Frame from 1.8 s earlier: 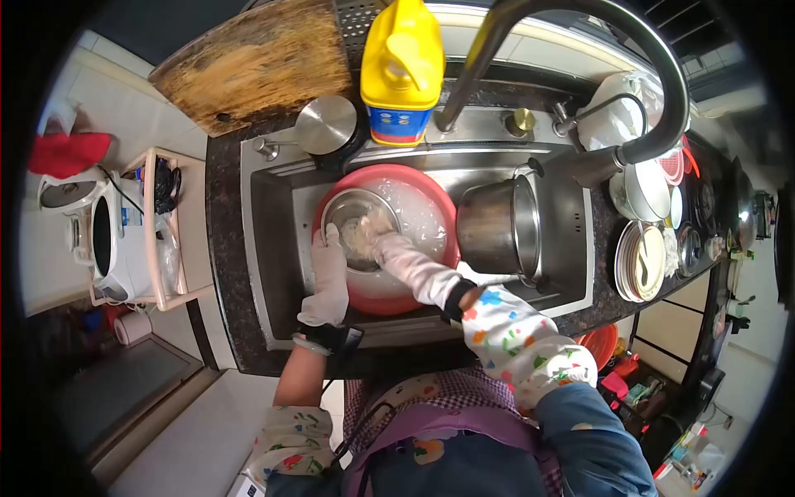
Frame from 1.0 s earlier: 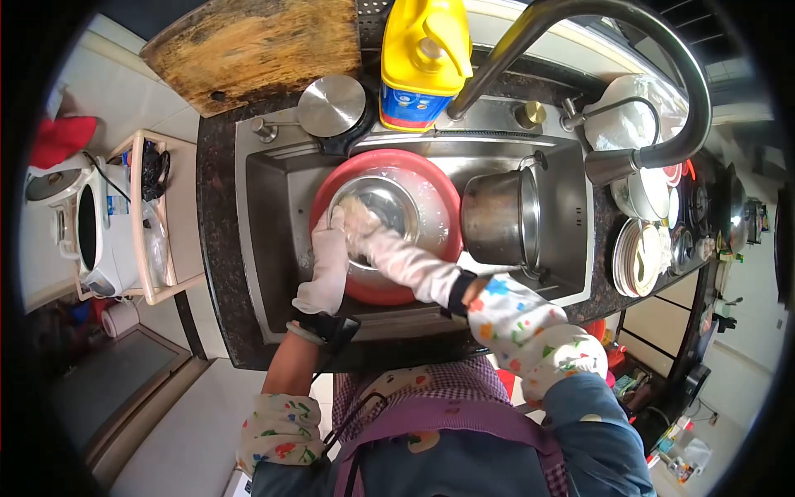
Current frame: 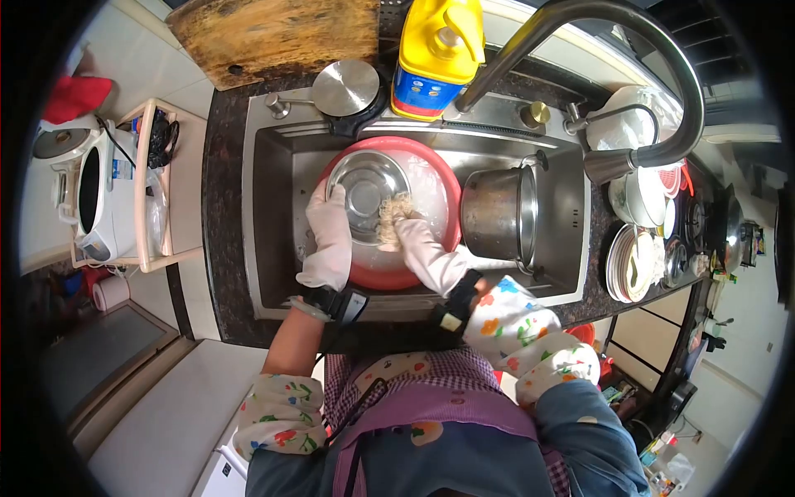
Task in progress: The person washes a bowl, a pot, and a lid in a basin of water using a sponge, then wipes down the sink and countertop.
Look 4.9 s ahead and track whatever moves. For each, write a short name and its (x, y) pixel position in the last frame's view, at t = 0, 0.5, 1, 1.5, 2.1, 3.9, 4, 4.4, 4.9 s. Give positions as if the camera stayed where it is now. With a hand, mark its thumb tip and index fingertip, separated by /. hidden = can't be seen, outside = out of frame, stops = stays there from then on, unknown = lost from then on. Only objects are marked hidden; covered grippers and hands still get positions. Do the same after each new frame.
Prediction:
stainless steel bowl: (368, 195) (383, 206) (404, 141) (415, 109) (411, 119) (412, 200) (412, 200) (412, 200) (402, 210)
beige dishcloth: (394, 217) (404, 187) (468, 127) (465, 97) (484, 97) (377, 192) (379, 192) (376, 187) (379, 201)
left hand: (339, 186)/(338, 177) (363, 177)/(364, 169) (373, 108)/(383, 104) (411, 64)/(412, 69) (421, 73)/(418, 74) (361, 179)/(383, 177) (368, 180)/(389, 178) (367, 173)/(385, 170) (371, 187)/(384, 186)
right hand: (394, 218)/(396, 218) (410, 190)/(405, 176) (489, 114)/(471, 106) (505, 74)/(467, 63) (514, 66)/(483, 53) (377, 193)/(371, 179) (381, 189)/(377, 174) (390, 169)/(386, 157) (409, 181)/(409, 185)

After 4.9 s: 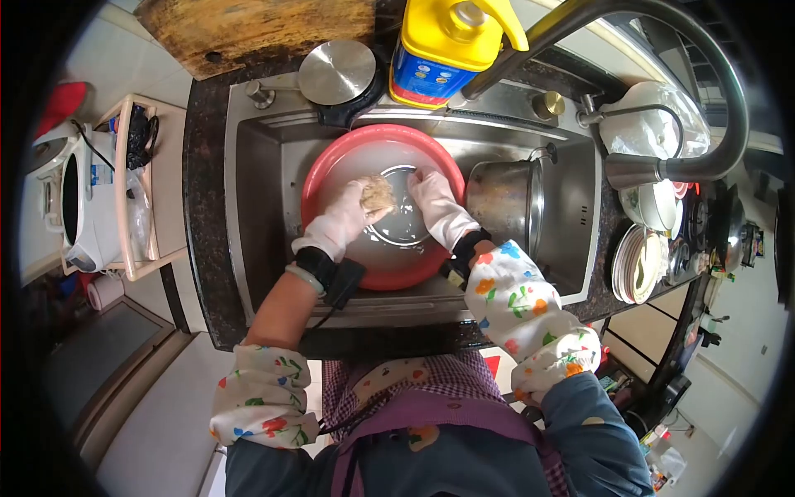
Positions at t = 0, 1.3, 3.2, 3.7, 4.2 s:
stainless steel bowl: (401, 206) (398, 213) (399, 228) (399, 221) (382, 222)
beige dishcloth: (376, 195) (403, 196) (414, 190) (374, 186) (410, 203)
left hand: (367, 180)/(382, 179) (373, 178)/(392, 181) (351, 188)/(369, 187) (358, 197)/(368, 189) (347, 220)/(348, 205)
right hand: (409, 173)/(409, 177) (404, 167)/(399, 171) (428, 178)/(415, 169) (382, 201)/(372, 182) (407, 190)/(404, 188)

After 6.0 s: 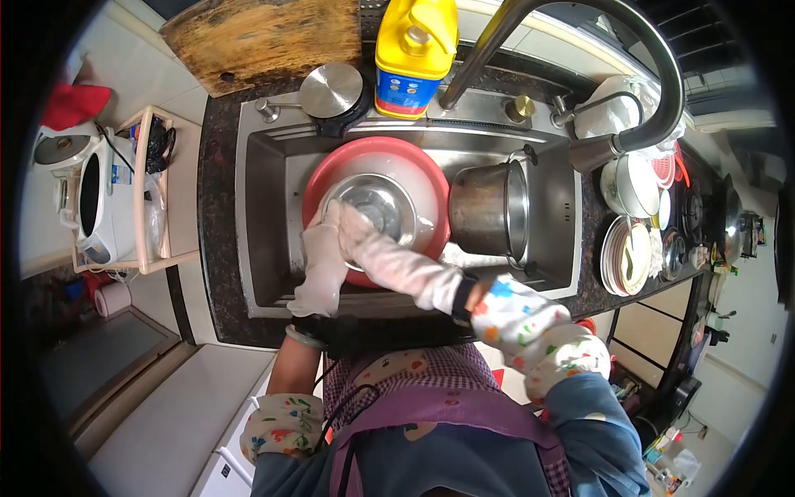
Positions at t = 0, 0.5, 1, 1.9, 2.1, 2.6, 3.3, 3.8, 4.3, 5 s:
stainless steel bowl: (371, 217) (374, 241) (355, 209) (361, 206) (367, 227) (396, 178) (610, 258) (634, 256) stops
beige dishcloth: (335, 214) (354, 202) (393, 222) (417, 202) (420, 227) (573, 260) (649, 260) (663, 222) (673, 251) (601, 258)
small steel spoon: (629, 253) (629, 253) (629, 253) (629, 253) (629, 253) (629, 253) (647, 241) (658, 219) (670, 223) (670, 223)
left hand: (331, 204)/(336, 197) (347, 210)/(346, 197) (329, 207)/(325, 197) (333, 198)/(329, 199) (344, 205)/(342, 206) (353, 170)/(356, 153) (603, 245)/(598, 252) (632, 248)/(625, 254) (637, 254)/(615, 252) (348, 233)/(344, 220)
right hand: (361, 233)/(353, 223) (365, 202)/(341, 183) (391, 233)/(389, 227) (417, 211)/(418, 209) (424, 233)/(415, 216) (581, 249)/(574, 249) (650, 258)/(648, 259) (670, 214)/(671, 213) (679, 243)/(678, 242) (605, 245)/(602, 233)

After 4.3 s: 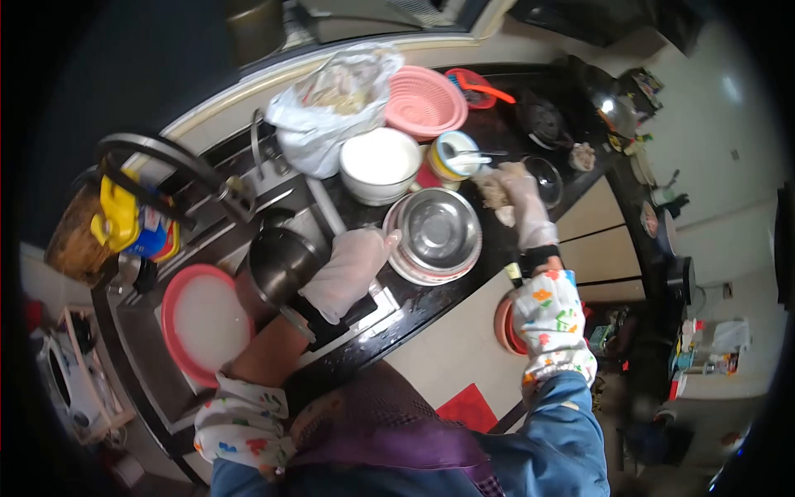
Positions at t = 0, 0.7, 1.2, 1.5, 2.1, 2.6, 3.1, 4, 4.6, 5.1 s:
beige dishcloth: (493, 186) (289, 290) (254, 318) (241, 324) (211, 325) (207, 325) (187, 317) (207, 351) (171, 302) (166, 315)
long steel ladle: hidden hidden hidden hidden (195, 323) (200, 327) (195, 333) (186, 325) (184, 333) (169, 360)
left hand: (397, 237)/(375, 253) (208, 349)/(203, 340) (212, 333)/(214, 332) (225, 323)/(231, 323) (192, 345)/(207, 350) (203, 348)/(214, 352) (170, 304)/(182, 298) (173, 306)/(186, 303) (184, 332)/(197, 334) (165, 346)/(181, 354)
right hand: (494, 172)/(494, 172) (280, 276)/(284, 264) (249, 310)/(245, 301) (233, 319)/(232, 308) (207, 319)/(207, 318) (203, 320)/(200, 317) (181, 308)/(179, 310) (195, 334)/(199, 342) (165, 303)/(168, 301) (155, 314)/(157, 310)

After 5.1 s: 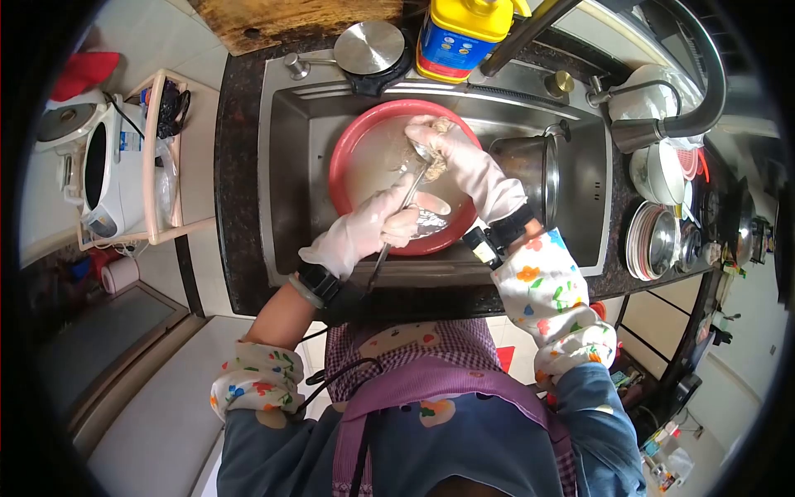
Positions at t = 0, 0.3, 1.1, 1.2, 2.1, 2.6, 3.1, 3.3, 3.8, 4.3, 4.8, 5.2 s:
beige dishcloth: (431, 147) (438, 152) (418, 149) (424, 152) (447, 186) (483, 195) (624, 245) (622, 260) (627, 260) (636, 279) (584, 230) (509, 210)
long steel ladle: (404, 206) (403, 220) (412, 212) (415, 212) (397, 159) (423, 153) (601, 216) (610, 224) (617, 227) (625, 223) stops
left hand: (416, 186)/(438, 209) (411, 199)/(426, 216) (417, 192)/(433, 204) (414, 188)/(430, 199) (392, 166)/(389, 176) (430, 158)/(432, 162) (611, 212)/(611, 216) (616, 217)/(618, 220) (624, 221)/(622, 221) (630, 229)/(611, 229) (443, 163)/(445, 137) (422, 176)/(415, 180)
right hand: (415, 136)/(408, 130) (425, 144)/(415, 141) (421, 154)/(415, 157) (424, 164)/(423, 165) (455, 191)/(450, 181) (484, 206)/(491, 198) (626, 250)/(624, 245) (626, 264)/(624, 251) (631, 266)/(630, 258) (649, 291)/(644, 270) (607, 242)/(599, 233) (526, 218)/(520, 213)

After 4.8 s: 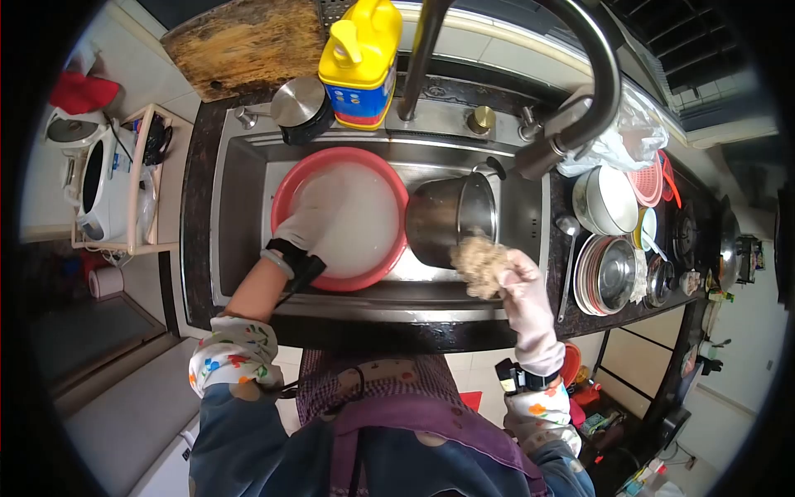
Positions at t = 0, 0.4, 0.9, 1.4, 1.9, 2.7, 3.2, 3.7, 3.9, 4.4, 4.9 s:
beige dishcloth: (479, 265) (403, 248) (402, 248) (361, 227) (358, 202) (350, 188) (365, 178) (381, 179) (383, 194) (429, 212) (632, 293)
small steel spoon: hidden hidden hidden (351, 221) (334, 230) (335, 212) (341, 207) (352, 206) (355, 201) (365, 183) (592, 295)
left hand: (346, 204)/(348, 180) (352, 218)/(348, 222) (378, 240)/(380, 239) (350, 225)/(357, 224) (317, 242)/(319, 248) (331, 218)/(336, 227) (336, 222)/(342, 234) (337, 221)/(343, 228) (325, 226)/(327, 231) (336, 202)/(344, 199) (599, 294)/(594, 292)
right hand: (506, 277)/(500, 268) (418, 254)/(416, 250) (414, 253)/(412, 248) (364, 214)/(363, 209) (355, 199)/(354, 201) (348, 190)/(354, 175) (362, 175)/(366, 165) (377, 189)/(386, 181) (378, 194)/(383, 194) (425, 219)/(437, 205) (633, 292)/(634, 279)

